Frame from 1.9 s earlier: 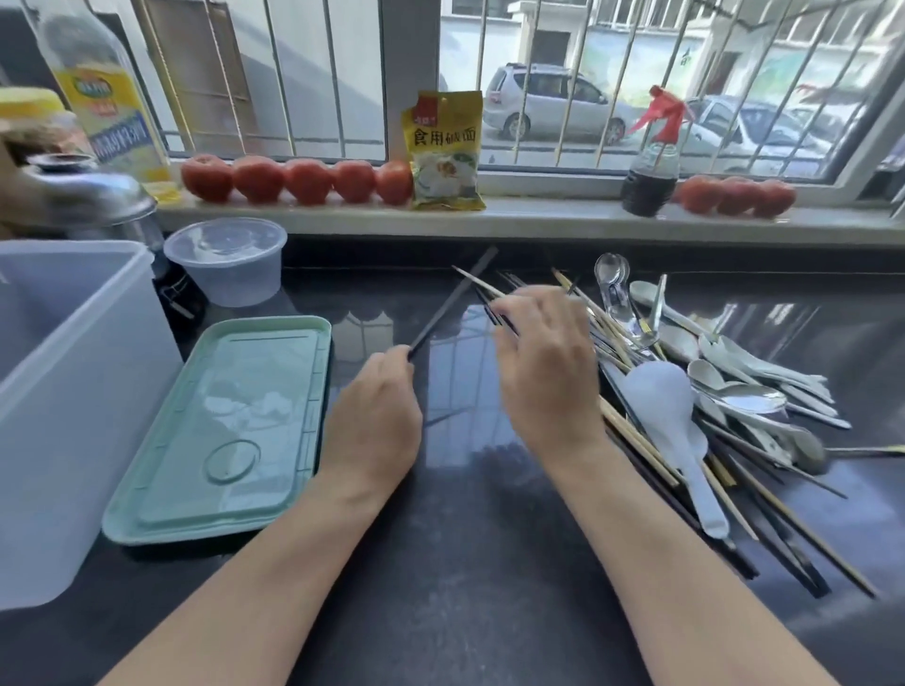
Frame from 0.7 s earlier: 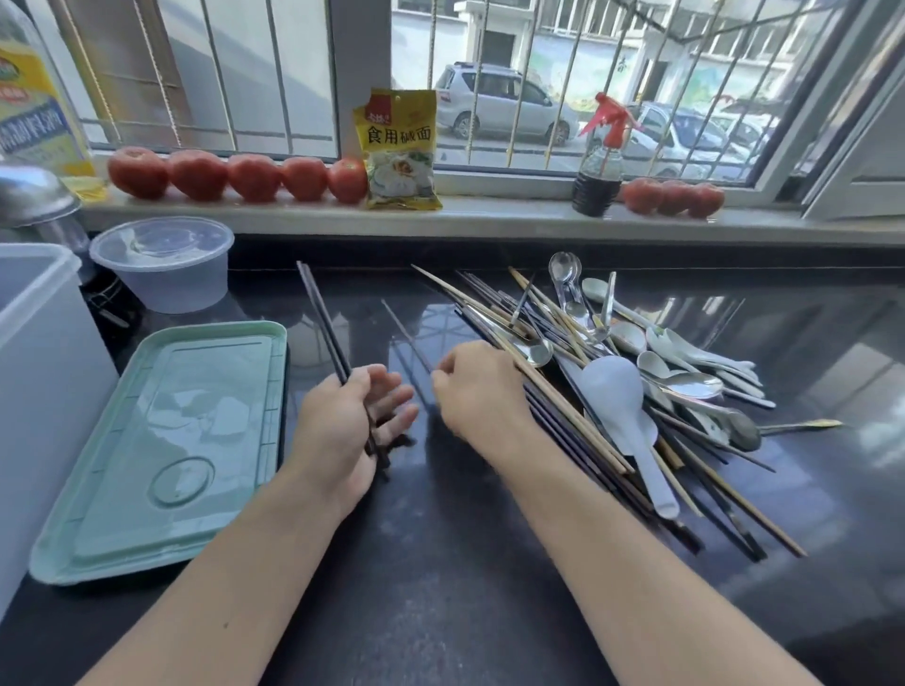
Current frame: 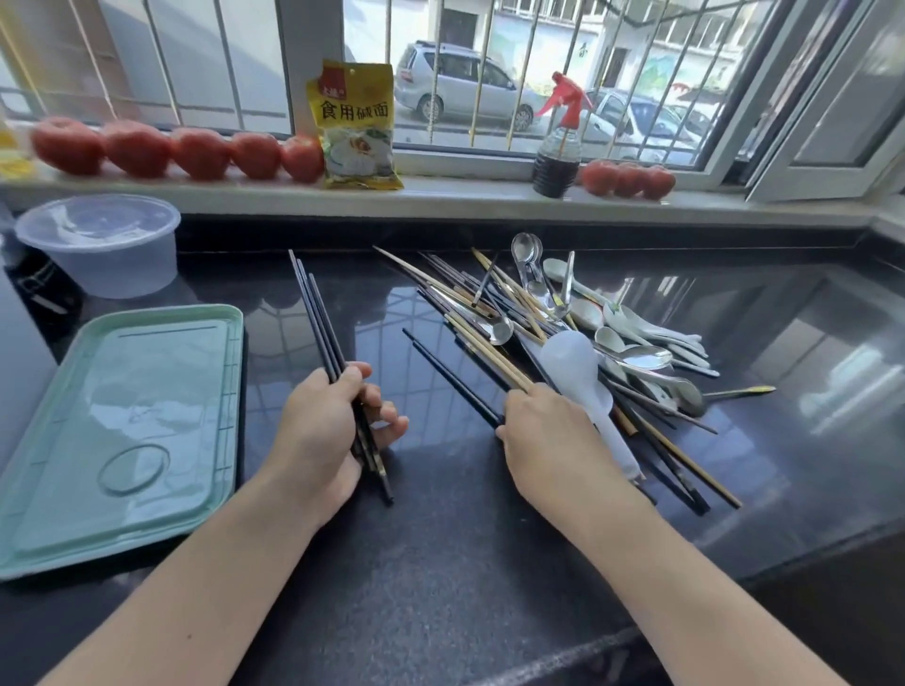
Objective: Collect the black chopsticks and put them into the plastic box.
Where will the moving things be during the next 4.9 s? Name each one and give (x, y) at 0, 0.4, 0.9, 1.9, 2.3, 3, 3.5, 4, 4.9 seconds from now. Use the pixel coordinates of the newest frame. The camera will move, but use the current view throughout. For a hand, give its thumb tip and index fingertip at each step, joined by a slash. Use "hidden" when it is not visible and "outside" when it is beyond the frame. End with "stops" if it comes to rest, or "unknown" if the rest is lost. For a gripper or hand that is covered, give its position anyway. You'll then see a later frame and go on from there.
bunch of black chopsticks: (337, 368) (319, 380) (332, 362) (352, 340) (334, 334) (373, 364) (396, 383) (403, 385) (374, 373)
pair of black chopsticks: (474, 399) (422, 361) (342, 388) hidden hidden hidden hidden hidden hidden
black chopstick: hidden hidden hidden (497, 393) (481, 324) hidden hidden hidden hidden
pair of black chopsticks: hidden hidden hidden hidden hidden (637, 484) (653, 474) (652, 467) (693, 200)
left hand: (355, 366)/(370, 368) (335, 378)/(352, 377) (335, 350)/(365, 358) (372, 365)/(386, 365) (352, 359)/(370, 362) (405, 391)/(416, 365) (425, 414)/(430, 387) (428, 417)/(436, 390) (403, 388)/(411, 374)
right hand: (511, 425)/(511, 421) (445, 402)/(443, 389) (370, 385)/(360, 423) (542, 402)/(532, 410) (538, 322)/(524, 328) (619, 387)/(609, 386) (642, 483)/(659, 465) (634, 481)/(647, 473) (752, 170)/(756, 185)

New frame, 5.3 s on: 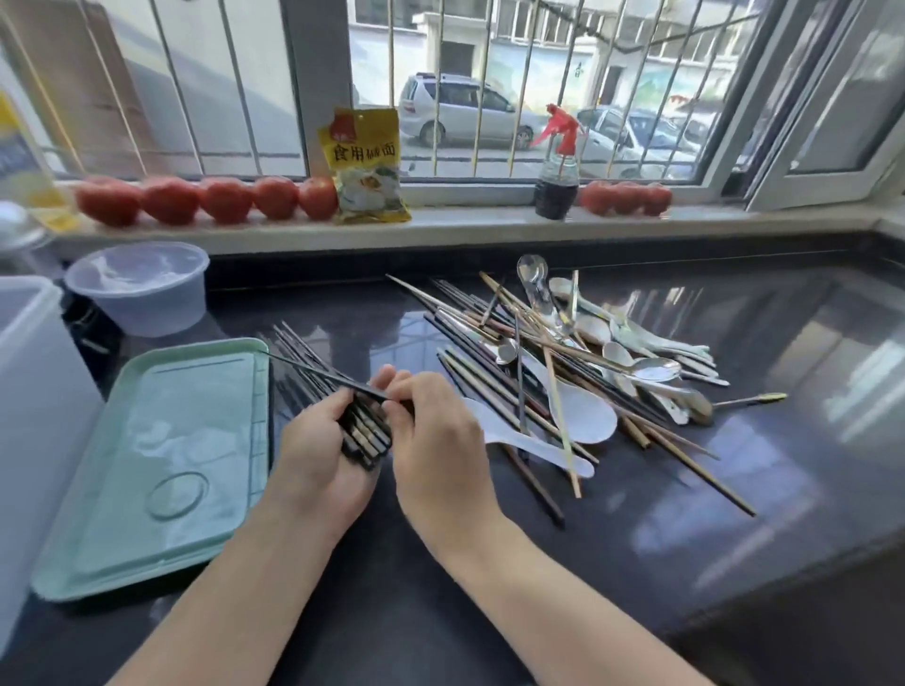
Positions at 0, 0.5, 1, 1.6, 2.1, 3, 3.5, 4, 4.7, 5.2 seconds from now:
bunch of black chopsticks: (334, 400) (309, 323) (349, 300) (350, 322) (349, 319) (352, 321) (350, 362) (347, 364) (343, 364) (317, 354)
pile of wooden chopsticks: (530, 382) (530, 382) (530, 382) (530, 382) (530, 382) (530, 382) (517, 389) (487, 380) stops
black chopstick: hidden hidden hidden hidden (452, 333) (379, 300) hidden hidden hidden hidden
few black chopsticks: hidden hidden hidden hidden hidden hidden hidden (552, 352) (562, 333) (506, 298)
left hand: (355, 382)/(391, 370) (348, 352)/(345, 347) (403, 368)/(399, 347) (383, 354)/(367, 390) (376, 356)/(370, 385) (393, 353)/(392, 378) (384, 368)/(383, 374) (384, 369)/(381, 376) (382, 370)/(377, 376) (360, 357)/(356, 363)
right hand: (394, 401)/(391, 396) (397, 370)/(402, 355) (294, 305)/(318, 308) (509, 353)/(505, 358) (481, 351)/(478, 350) (384, 317)/(372, 343) (510, 356)/(507, 367) (563, 369)/(575, 369) (591, 349)/(587, 342) (532, 326)/(526, 348)

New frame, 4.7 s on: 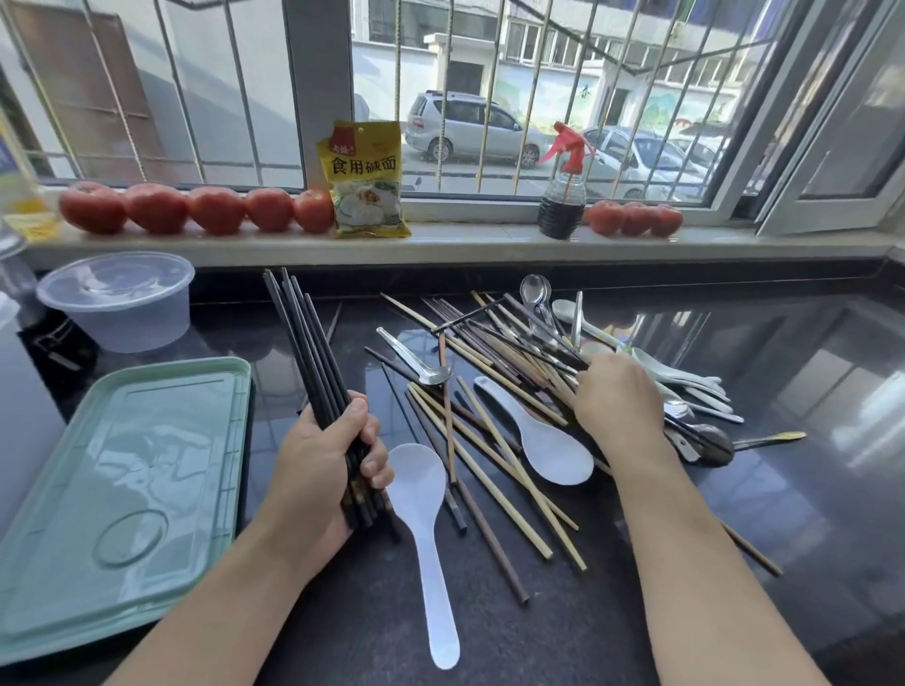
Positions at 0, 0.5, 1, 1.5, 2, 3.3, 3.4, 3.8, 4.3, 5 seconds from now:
bunch of black chopsticks: (325, 393) (296, 382) (252, 373) (217, 378) (322, 323) (319, 349) (311, 353) (294, 368) (267, 370) (283, 357)
few black chopsticks: (566, 361) (505, 324) (432, 375) (456, 313) (386, 360) hidden hidden hidden hidden hidden
left hand: (368, 400)/(362, 407) (344, 385)/(339, 392) (305, 358)/(311, 353) (272, 368)/(270, 361) (359, 358)/(344, 383) (348, 403)/(359, 408) (338, 402)/(357, 412) (348, 371)/(350, 394) (326, 368)/(319, 403) (341, 383)/(333, 410)
right hand: (596, 379)/(592, 372) (533, 356)/(527, 379) (490, 396)/(482, 414) (521, 345)/(489, 326) (398, 307)/(395, 327) (247, 340)/(256, 313) (241, 343)/(254, 354) (254, 387)/(266, 372) (524, 372)/(511, 377) (482, 404)/(494, 401)

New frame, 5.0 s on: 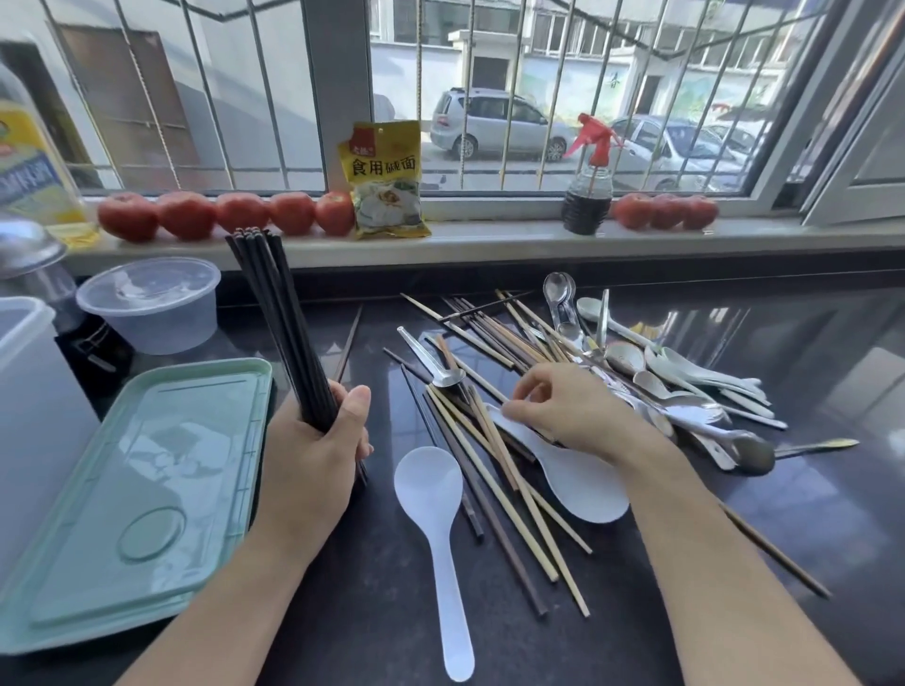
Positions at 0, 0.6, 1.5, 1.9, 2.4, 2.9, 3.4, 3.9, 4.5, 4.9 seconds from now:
bunch of black chopsticks: (300, 361) (291, 363) (304, 366) (301, 388) (290, 385) (285, 388) (293, 398) (263, 409) (308, 416) (305, 414)
black chopstick: hidden hidden (488, 349) (410, 354) hidden hidden hidden hidden hidden hidden
black chopstick: (484, 307) (484, 307) (484, 307) (484, 307) (484, 307) (461, 301) (351, 427) hidden hidden hidden
black chopstick: hidden hidden hidden hidden hidden (409, 428) (420, 437) (431, 447) (385, 410) hidden
left hand: (357, 386)/(349, 414) (349, 385)/(340, 408) (357, 381)/(350, 408) (345, 368)/(358, 384) (336, 370)/(333, 393) (345, 383)/(330, 387) (333, 380)/(341, 372) (317, 398)/(302, 394) (347, 400)/(369, 397) (352, 410)/(348, 400)
right hand: (501, 407)/(514, 404) (561, 394)/(526, 392) (532, 357)/(525, 362) (465, 415)/(462, 426) (396, 384)/(408, 406) (471, 312)/(472, 318) (374, 438)/(360, 427) (461, 479)/(482, 491) (391, 445)/(417, 469) (543, 388)/(573, 388)

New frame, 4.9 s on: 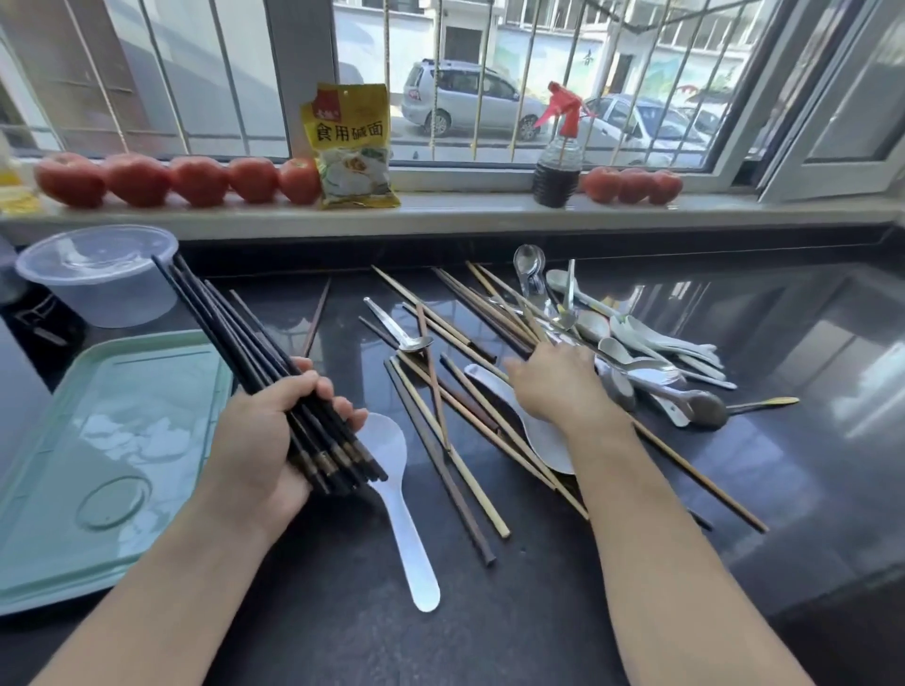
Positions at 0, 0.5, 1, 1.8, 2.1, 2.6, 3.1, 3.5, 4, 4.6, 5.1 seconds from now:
bunch of black chopsticks: (271, 379) (279, 386) (286, 381) (292, 375) (288, 381) (291, 386) (296, 381) (271, 369) (281, 331) hidden outside
pile of wooden chopsticks: (481, 389) (488, 374) (480, 372) (480, 372) (480, 372) (476, 382) (464, 351) stops
pile of white and metal spoons: (651, 354) (651, 354) (651, 354) (710, 355) (691, 353) (691, 353) (691, 353) (691, 353) (691, 353) (691, 353) hidden
left hand: (321, 375)/(316, 365) (324, 379)/(316, 366) (327, 377)/(323, 366) (333, 377)/(328, 366) (330, 380)/(326, 371) (331, 383)/(327, 373) (331, 384)/(327, 372) (324, 368)/(308, 360) (319, 373)/(306, 392) outside outside
right hand: (512, 354)/(541, 355) (400, 398)/(417, 366) (507, 328)/(521, 331) (615, 323)/(624, 295) (444, 459)/(452, 385) (497, 359)/(497, 366) (530, 367)/(555, 389) (367, 357)/(358, 393) (390, 353)/(359, 378) outside outside

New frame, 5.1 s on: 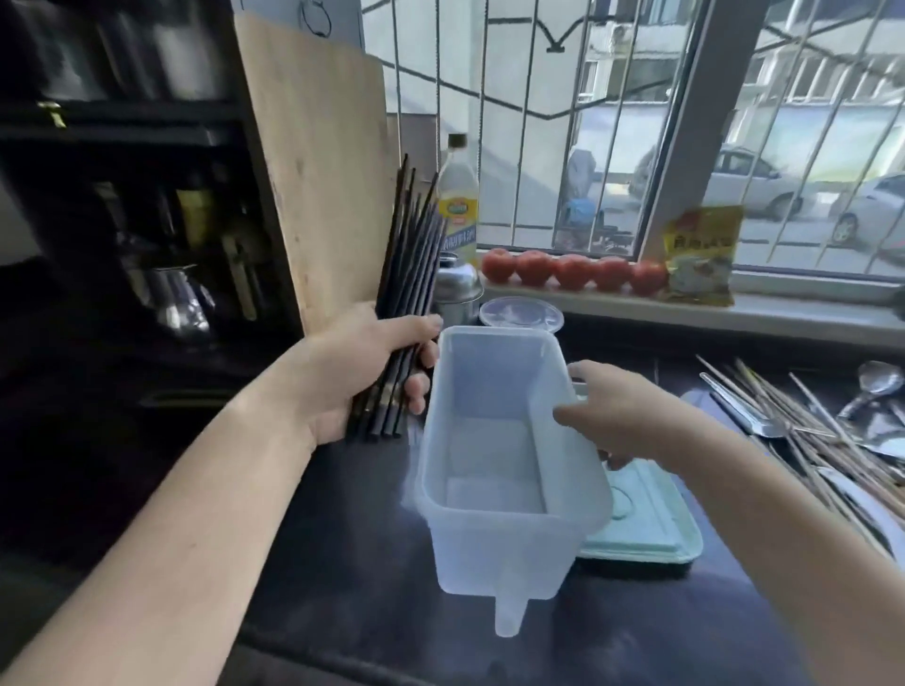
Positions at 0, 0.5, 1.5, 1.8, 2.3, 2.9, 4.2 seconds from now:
bunch of black chopsticks: (403, 304) (437, 322) (480, 333) (431, 292) (447, 297) (479, 297) (485, 300)
clear plastic box: (506, 460) (512, 479) stops
black chopstick: hidden (518, 272) (534, 471) stops
black chopstick: hidden hidden (508, 313) (520, 361) (490, 469) stops
black chopstick: hidden hidden hidden hidden hidden (525, 293) (508, 471)
left hand: (440, 324)/(429, 338) (477, 324)/(479, 338) (514, 336)/(523, 336) (449, 301)/(466, 322) (459, 308)/(464, 328) (502, 308)/(504, 322) (509, 311)/(508, 309)
right hand: (561, 408)/(554, 402) (522, 241)/(513, 265) (494, 302)/(480, 327) (509, 306)/(502, 338) (492, 399)/(501, 412) (511, 296)/(499, 316) (504, 299)/(491, 323)

